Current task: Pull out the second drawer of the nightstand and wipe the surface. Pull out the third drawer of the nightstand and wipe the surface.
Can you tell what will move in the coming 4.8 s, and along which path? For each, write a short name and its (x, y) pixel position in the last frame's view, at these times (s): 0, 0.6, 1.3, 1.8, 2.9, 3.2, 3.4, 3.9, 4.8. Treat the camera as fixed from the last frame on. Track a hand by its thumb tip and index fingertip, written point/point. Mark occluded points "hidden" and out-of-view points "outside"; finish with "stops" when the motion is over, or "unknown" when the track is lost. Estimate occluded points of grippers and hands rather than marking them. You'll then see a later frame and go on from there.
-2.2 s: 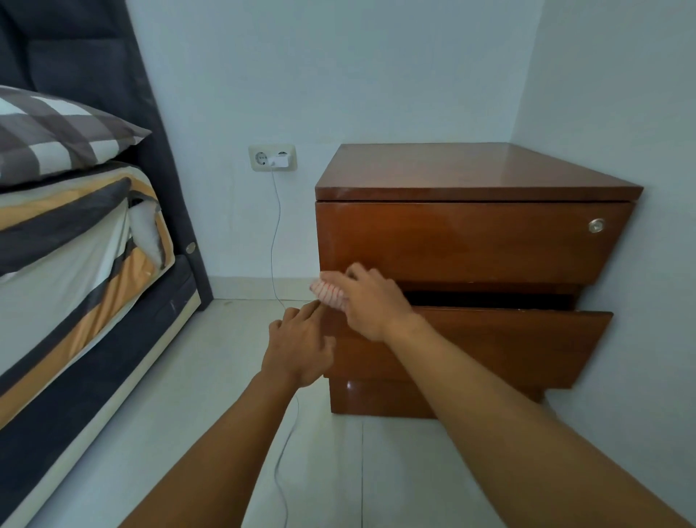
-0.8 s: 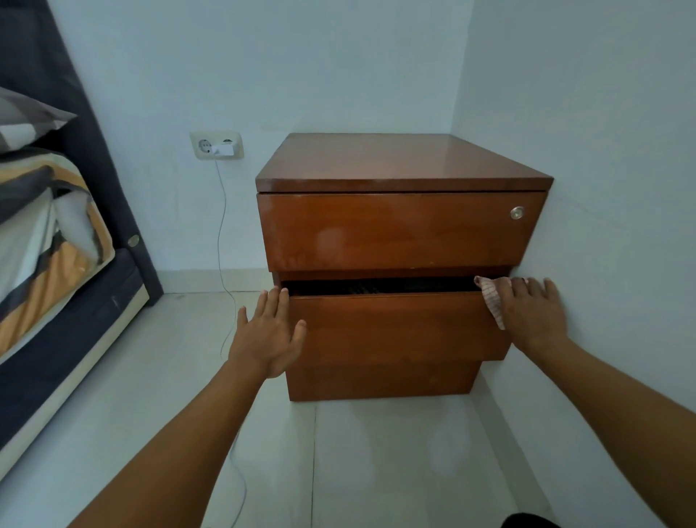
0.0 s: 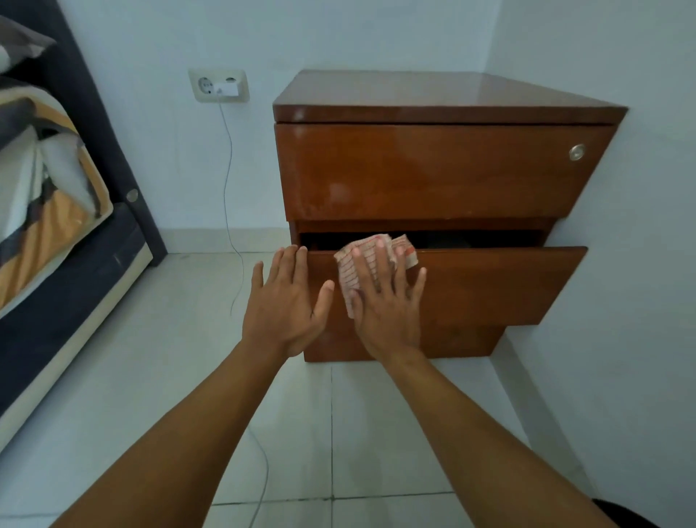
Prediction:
red-and-white checked cloth: (368, 265) (533, 259) (355, 280) (492, 281) (371, 309) (486, 300) (519, 303) (451, 305) (423, 310)
brown wooden drawer: (435, 287) (430, 287) (428, 289) (426, 289) (429, 294) (433, 293) (435, 293) (430, 291) (423, 266)
left hand: (328, 280)/(302, 246) (339, 289)/(307, 249) (341, 291)/(306, 250) (345, 290)/(307, 250) (341, 284)/(306, 251) (345, 278)/(309, 252) (345, 277)/(306, 253) (367, 303)/(335, 265) (351, 306)/(330, 279)
right hand: (353, 289)/(364, 250) (527, 270)/(542, 246) (336, 304)/(350, 267) (473, 293)/(496, 261) (389, 324)/(372, 303) (479, 312)/(485, 285) (517, 318)/(534, 287) (448, 297)/(463, 258) (429, 288)/(432, 267)

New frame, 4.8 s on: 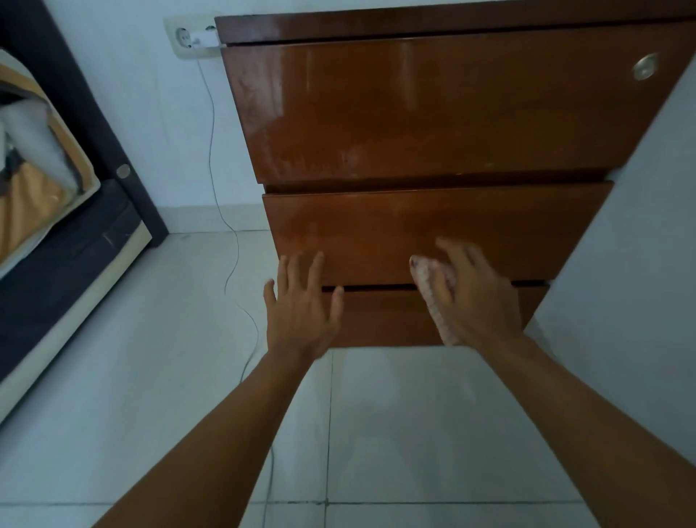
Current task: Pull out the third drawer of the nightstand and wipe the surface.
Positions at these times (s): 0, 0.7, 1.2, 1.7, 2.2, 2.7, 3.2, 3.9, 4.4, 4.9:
red-and-white checked cloth: (430, 292) (426, 346) (433, 340) (366, 304) (344, 317) (502, 319) (515, 306) (382, 320) (516, 303) (356, 318)
brown wooden drawer: (397, 318) (398, 319) (403, 332) (410, 335) (416, 331) (420, 330) (413, 331) (411, 335) stops
left hand: (341, 286)/(318, 255) (338, 306)/(314, 282) (342, 306)/(315, 285) (313, 334)/(299, 298) (319, 334)/(302, 299) (320, 333)/(300, 300) (323, 333)/(299, 299) (314, 342)/(297, 305) stops
right hand: (436, 264)/(441, 238) (412, 308)/(429, 281) (408, 302)/(429, 282) (350, 294)/(348, 269) (360, 329)/(355, 303) (527, 318)/(527, 302) (535, 312)/(543, 309) (391, 323)/(402, 298) (530, 313)/(532, 294) (343, 333)/(350, 298)

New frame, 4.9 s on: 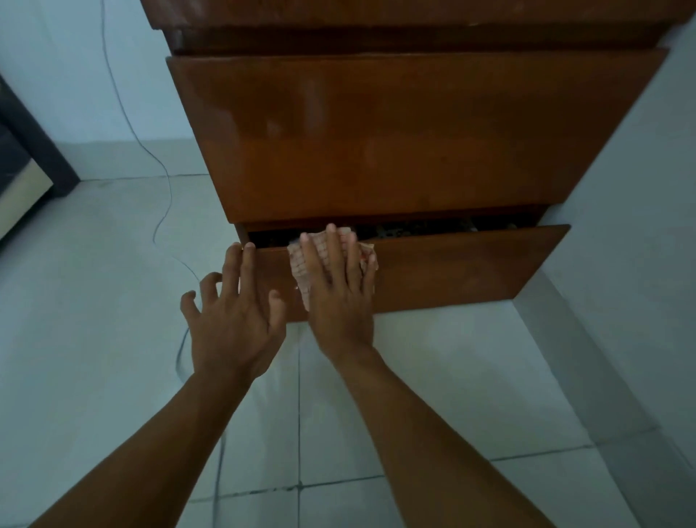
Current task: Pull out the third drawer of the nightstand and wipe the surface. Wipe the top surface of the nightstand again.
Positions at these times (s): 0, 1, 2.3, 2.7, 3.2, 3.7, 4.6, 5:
red-and-white checked cloth: (326, 261) (415, 271) (480, 284) (429, 290) (423, 296) (425, 296) hidden hidden
brown wooden drawer: (397, 273) (388, 275) (400, 273) (400, 272) (397, 269) (388, 256) (437, 157) (437, 157)
left hand: (278, 290)/(247, 251) (290, 289)/(249, 249) (287, 286)/(242, 248) (317, 278)/(275, 245) (319, 282)/(272, 250) (322, 260)/(274, 226) unknown
right hand: (310, 282)/(316, 234) (414, 275)/(417, 247) (482, 290)/(487, 278) (412, 278)/(437, 228) (410, 290)/(441, 238) (408, 270)/(434, 219) unknown

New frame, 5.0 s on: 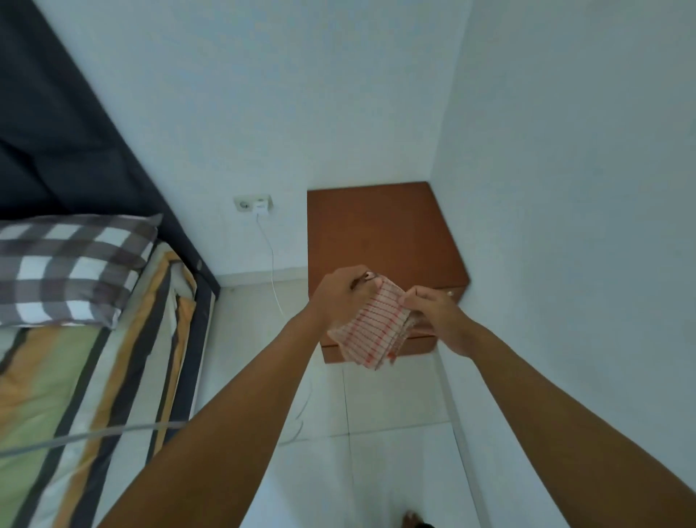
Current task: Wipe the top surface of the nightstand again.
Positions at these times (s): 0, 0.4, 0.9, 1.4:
red-and-white checked cloth: (373, 323) (402, 284) (429, 261) (439, 264)
left hand: (379, 276)/(373, 293) (392, 275)/(389, 278) (413, 259)/(412, 259) (423, 250)/(425, 249)
right hand: (399, 299)/(401, 306) (414, 256)/(414, 259) (436, 256)/(440, 258) (449, 264)/(457, 271)

